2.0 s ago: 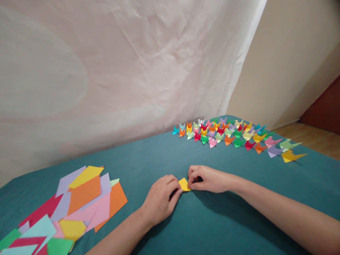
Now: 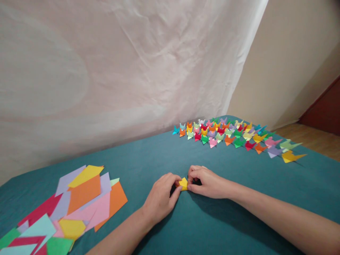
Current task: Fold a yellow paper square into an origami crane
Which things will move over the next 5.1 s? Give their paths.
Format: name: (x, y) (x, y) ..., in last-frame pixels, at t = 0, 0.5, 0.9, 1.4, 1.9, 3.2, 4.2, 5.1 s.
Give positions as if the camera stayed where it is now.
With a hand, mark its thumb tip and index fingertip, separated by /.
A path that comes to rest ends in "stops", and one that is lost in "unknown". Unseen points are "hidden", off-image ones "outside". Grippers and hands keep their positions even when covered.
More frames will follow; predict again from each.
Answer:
left hand: (180, 188)/(183, 186) (193, 213)/(190, 191) (198, 221)/(188, 192) (198, 221)/(189, 192) unknown
right hand: (190, 187)/(191, 188) (189, 186)/(191, 188) (191, 186)/(192, 187) (194, 186)/(189, 187) (199, 195)/(188, 190) (196, 197)/(189, 191) stops

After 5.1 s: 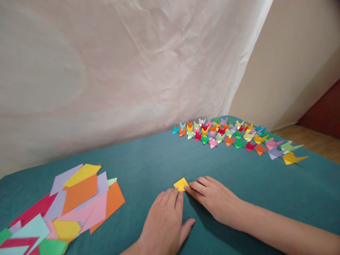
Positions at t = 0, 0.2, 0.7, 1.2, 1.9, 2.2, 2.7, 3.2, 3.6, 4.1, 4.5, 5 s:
left hand: (191, 220)/(185, 196) (182, 206)/(184, 191) (180, 194)/(181, 193) (176, 197)/(180, 195) (176, 202)/(181, 195) stops
right hand: (196, 200)/(186, 191) (196, 200)/(185, 191) (197, 199)/(185, 191) (196, 200)/(186, 191) (196, 200)/(186, 191) (196, 201)/(184, 192) (196, 199)/(187, 192) (198, 195)/(193, 192) (200, 189)/(190, 187) (195, 195)/(184, 191) stops

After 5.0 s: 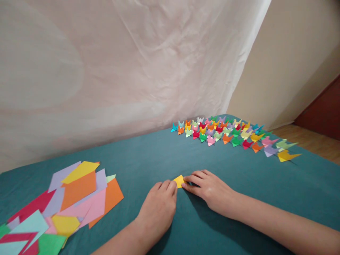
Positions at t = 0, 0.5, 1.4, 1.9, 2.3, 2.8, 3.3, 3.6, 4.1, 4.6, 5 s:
small folded yellow paper: (179, 181) (180, 181) (181, 182) (182, 182) (181, 181) (181, 182) (180, 189) (179, 189) (180, 182) stops
left hand: (173, 197)/(178, 192) (172, 193)/(179, 184) (172, 195)/(178, 184) (172, 195)/(178, 185) (172, 193)/(179, 185) (174, 188)/(176, 188) (175, 187)/(179, 184) (175, 187)/(179, 185) (174, 184)/(178, 185) (176, 188)/(180, 187) (175, 190)/(181, 186)

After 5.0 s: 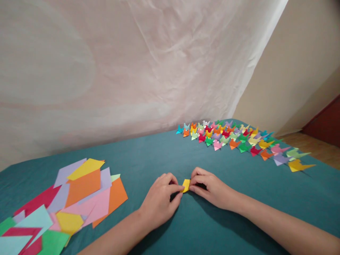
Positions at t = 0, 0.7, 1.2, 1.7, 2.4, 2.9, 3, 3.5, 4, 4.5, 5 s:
left hand: (181, 194)/(188, 190) (183, 190)/(186, 191) (182, 191)/(185, 190) (181, 201)/(191, 192) (182, 205)/(189, 191) (184, 205)/(188, 191) (184, 205)/(188, 191) (184, 205)/(188, 191) stops
right hand: (191, 188)/(190, 191) (191, 185)/(192, 189) (192, 185)/(192, 188) (191, 185)/(192, 187) (191, 184)/(193, 187) (191, 185)/(191, 185) (191, 185)/(191, 185) (197, 183)/(188, 185) (194, 191)/(189, 190) (193, 194)/(192, 194) (196, 195)/(191, 192)

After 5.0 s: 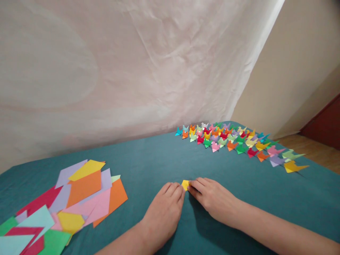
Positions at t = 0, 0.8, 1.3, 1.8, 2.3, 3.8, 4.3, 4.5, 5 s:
small folded yellow paper: (185, 185) (186, 183) (185, 185) (184, 187) (186, 184) (185, 186) (184, 186) (181, 175) (180, 178)
left hand: (182, 202)/(187, 193) (181, 201)/(188, 191) (179, 203)/(184, 191) (175, 199)/(175, 202) (179, 199)/(185, 191) (181, 194)/(184, 190) (180, 190)/(181, 193) (179, 181)/(180, 186) (177, 172)/(177, 179)
right hand: (193, 195)/(189, 192) (192, 193)/(186, 188) (192, 196)/(187, 189) (193, 196)/(186, 188) (193, 196)/(187, 189) (189, 188)/(189, 182) (187, 186)/(187, 184) (180, 181)/(182, 181) (178, 177)/(184, 185)

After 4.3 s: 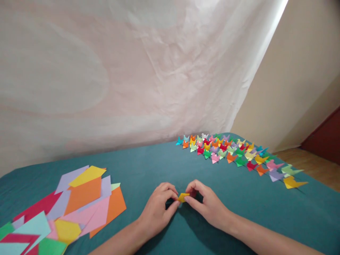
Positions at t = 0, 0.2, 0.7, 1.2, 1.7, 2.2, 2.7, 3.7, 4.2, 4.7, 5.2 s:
small folded yellow paper: (183, 198) (181, 186) (179, 188) (176, 187) (178, 189) (179, 191) (182, 191) (182, 188) (177, 188) (177, 189) (179, 185)
left hand: (179, 201)/(180, 204) (179, 191)/(179, 197) (177, 182)/(177, 189) (175, 181)/(174, 189) (173, 179)/(177, 182) (178, 186)/(177, 190) (180, 189)/(179, 193) (178, 188)/(179, 191) (175, 183)/(174, 186) (177, 187)/(177, 183) (174, 184)/(176, 179)
right hand: (186, 198)/(187, 195) (180, 192)/(182, 192) (178, 188)/(184, 196) (181, 182)/(180, 189) (180, 187)/(181, 192) (180, 189)/(181, 189) (181, 193)/(181, 193) (183, 193)/(181, 190) (182, 187)/(184, 193) (182, 187)/(183, 193) (185, 181)/(186, 190)

